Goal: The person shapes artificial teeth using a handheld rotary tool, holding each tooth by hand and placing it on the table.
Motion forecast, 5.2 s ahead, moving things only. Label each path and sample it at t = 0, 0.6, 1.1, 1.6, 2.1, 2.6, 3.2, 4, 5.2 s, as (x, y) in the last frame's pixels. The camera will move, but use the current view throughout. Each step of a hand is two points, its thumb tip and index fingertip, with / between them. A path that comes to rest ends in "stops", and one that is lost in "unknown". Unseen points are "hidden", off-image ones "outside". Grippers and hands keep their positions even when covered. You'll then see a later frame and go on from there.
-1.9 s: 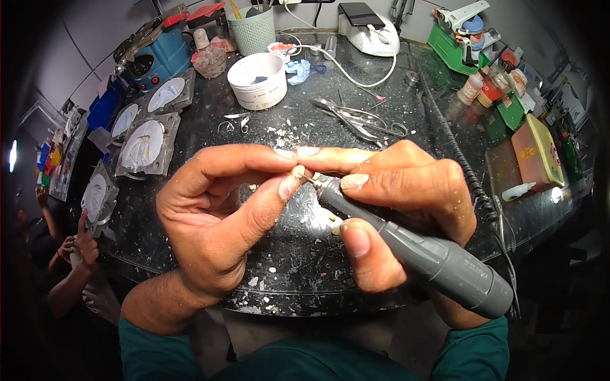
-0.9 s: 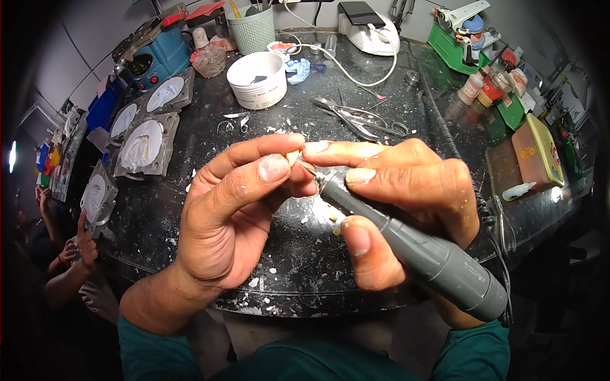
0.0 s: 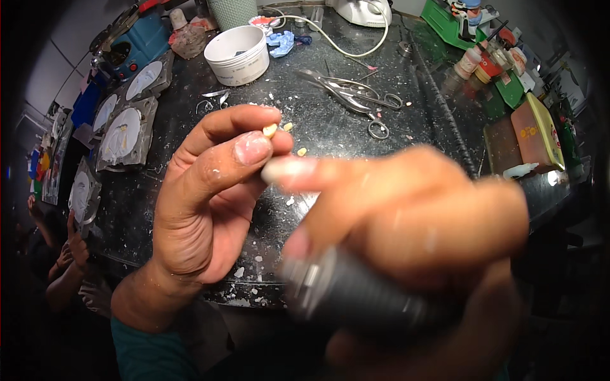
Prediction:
gray handheld rotary tool: (386, 303) (375, 232) (372, 233) (361, 233) (365, 240) (368, 242) (370, 241) (373, 242) (382, 242)
small ivory artificial tooth: (270, 130) (246, 129) (244, 131) (230, 136) (238, 148) (240, 153) (241, 155) stops
left hand: (219, 155)/(240, 119) (224, 159)/(231, 105) (218, 158)/(233, 111) (198, 159)/(212, 116) (207, 167)/(214, 135) (217, 170)/(220, 136) (224, 172)/(221, 139) (223, 176)/(218, 145) (228, 172)/(226, 140)
right hand: (280, 264)/(294, 235) (291, 188)/(284, 144) (295, 198)/(291, 135) (302, 232)/(325, 156) (291, 237)/(302, 166) (292, 245)/(299, 167) (296, 242)/(296, 171) (292, 248)/(296, 168) (303, 242)/(313, 170)

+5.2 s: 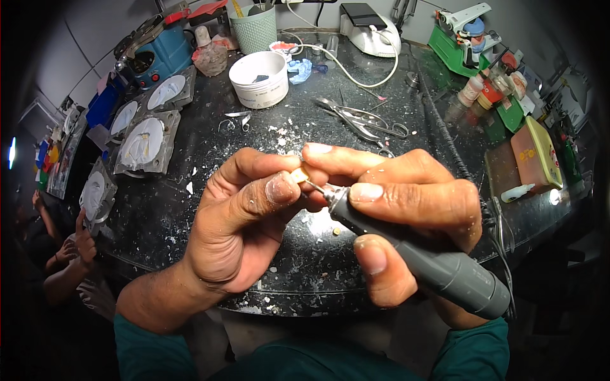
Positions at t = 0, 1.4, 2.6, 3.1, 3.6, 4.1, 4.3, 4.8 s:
gray handheld rotary tool: (419, 253) (425, 251) (420, 264) (419, 269) (410, 269) (412, 279) (405, 282) (425, 247)
left hand: (281, 186)/(285, 157) (275, 183)/(280, 155) (284, 204)/(271, 177) (289, 205)/(269, 183) (287, 204)/(264, 183) (287, 207)/(262, 185) (285, 206)/(259, 184) (278, 195)/(267, 159)
right hand: (352, 252)/(373, 193) (344, 246)/(367, 189) (332, 236)/(351, 202) (343, 250)/(360, 206) (333, 241)/(347, 213) (332, 242)/(345, 223) (328, 242)/(339, 223) (347, 247)/(388, 178)

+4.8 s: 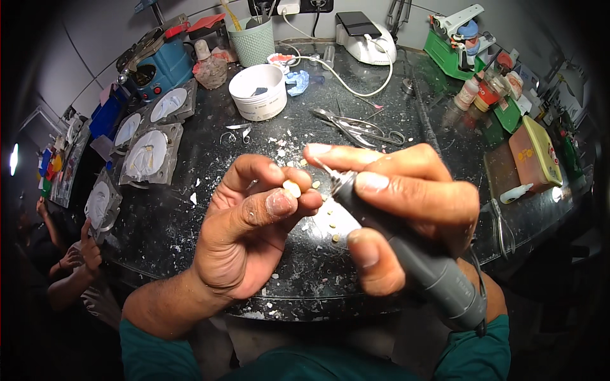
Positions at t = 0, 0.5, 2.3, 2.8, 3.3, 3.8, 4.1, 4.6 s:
gray handheld rotary tool: (410, 250) (408, 247) (404, 254) (399, 255) (401, 253) (406, 257) (409, 257) (410, 254)
small ivory artificial tooth: (292, 189) (296, 179) (295, 172) (295, 174) (296, 182) (293, 176) (288, 171) (275, 166)
left hand: (276, 204)/(265, 171) (275, 193)/(265, 161) (272, 188)/(284, 145) (273, 194)/(285, 151) (271, 196)/(284, 163) (271, 192)/(285, 148) (260, 184)/(285, 144) (256, 175)/(277, 142)
right hand: (338, 250)/(373, 187) (326, 236)/(370, 176) (334, 237)/(370, 191) (324, 232)/(357, 191) (325, 230)/(344, 193) (332, 236)/(363, 193) (335, 243)/(372, 191) (337, 249)/(379, 192)

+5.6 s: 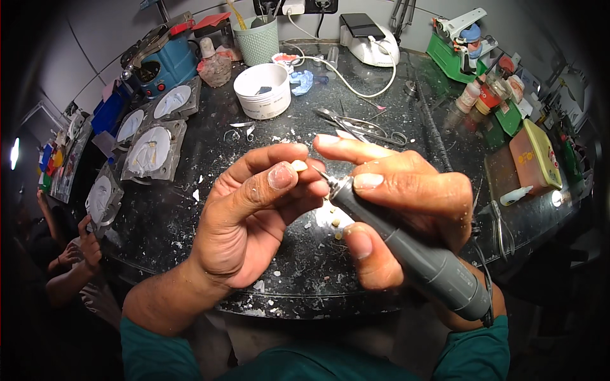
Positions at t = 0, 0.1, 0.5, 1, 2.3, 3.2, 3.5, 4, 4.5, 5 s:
gray handheld rotary tool: (412, 250) (408, 249) (405, 248) (438, 202) (450, 165) (423, 213) (411, 220) (421, 222) (423, 228) (420, 229)
small ivory artificial tooth: (298, 166) (298, 166) (298, 169) (283, 140) (314, 174) (314, 174) (314, 174) (314, 174) hidden hidden
small ivory artificial tooth: hidden hidden hidden (308, 165) (309, 153) (307, 138) (310, 139) (307, 143) (306, 150) (304, 155)
left hand: (272, 175)/(292, 145) (268, 173)/(290, 145) (272, 179)/(289, 149) (264, 149)/(283, 122) (307, 165)/(307, 150) (289, 135)/(303, 124) (292, 146)/(309, 127) (288, 154)/(305, 128) (282, 164)/(298, 127) (279, 173)/(292, 136)
right hand: (345, 235)/(384, 179) (341, 235)/(377, 183) (334, 231)/(363, 184) (383, 167)/(397, 124) (367, 130)/(380, 101) (354, 177)/(373, 140) (347, 190)/(368, 149) (360, 192)/(382, 153) (354, 201)/(379, 160) (345, 206)/(374, 167)

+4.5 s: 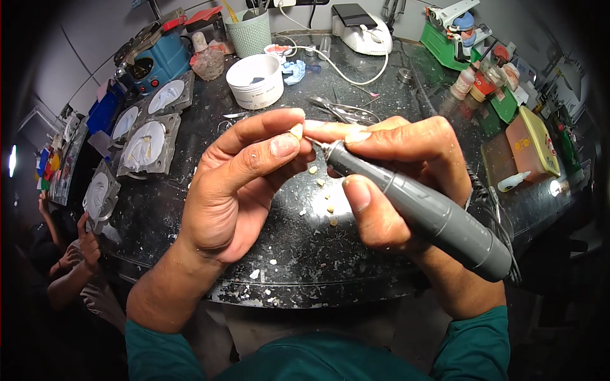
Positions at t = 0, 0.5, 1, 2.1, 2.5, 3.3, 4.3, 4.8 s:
gray handheld rotary tool: (417, 205) (415, 206) (414, 207) (413, 207) (410, 208) (403, 212) (408, 213) (399, 214)
small ivory artificial tooth: (296, 131) (295, 137) (295, 142) (292, 145) stops
left hand: (272, 146)/(288, 110) (270, 154)/(283, 118) (269, 158)/(282, 124) (271, 163)/(280, 135) (271, 163)/(278, 137) (266, 158)/(280, 129) stops
right hand: (345, 179)/(369, 136) (337, 185)/(364, 143) (336, 187)/(361, 144) (333, 181)/(356, 150) (331, 182)/(353, 150) (325, 188)/(344, 152) (330, 189)/(351, 150) (328, 189)/(347, 147)

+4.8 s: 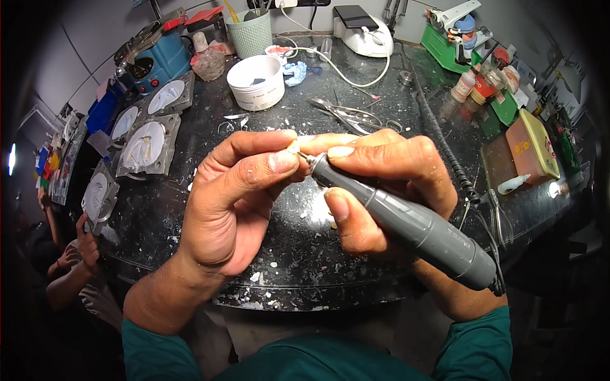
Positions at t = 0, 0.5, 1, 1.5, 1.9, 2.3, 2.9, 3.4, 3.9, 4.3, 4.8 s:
gray handheld rotary tool: (403, 219) (412, 227) (404, 235) (402, 235) (412, 235) (407, 237) (412, 232) (421, 232) (414, 233) (414, 232) (409, 237)
left hand: (270, 165)/(283, 132) (265, 159)/(278, 125) (270, 159)/(288, 128) (271, 166)/(281, 132) (275, 164)/(286, 132) (285, 174)/(277, 144) (282, 167)/(278, 124) (281, 166)/(281, 125) (279, 163)/(285, 132) (274, 159)/(285, 133) (266, 164)/(276, 136)
right hand: (331, 194)/(352, 153) (334, 207)/(362, 162) (330, 215)/(360, 164) (321, 213)/(344, 161) (332, 209)/(363, 163) (332, 206)/(359, 166) (337, 208)/(369, 159) (345, 213)/(382, 152) (342, 211)/(377, 154) (341, 207)/(374, 154) (333, 213)/(365, 165)

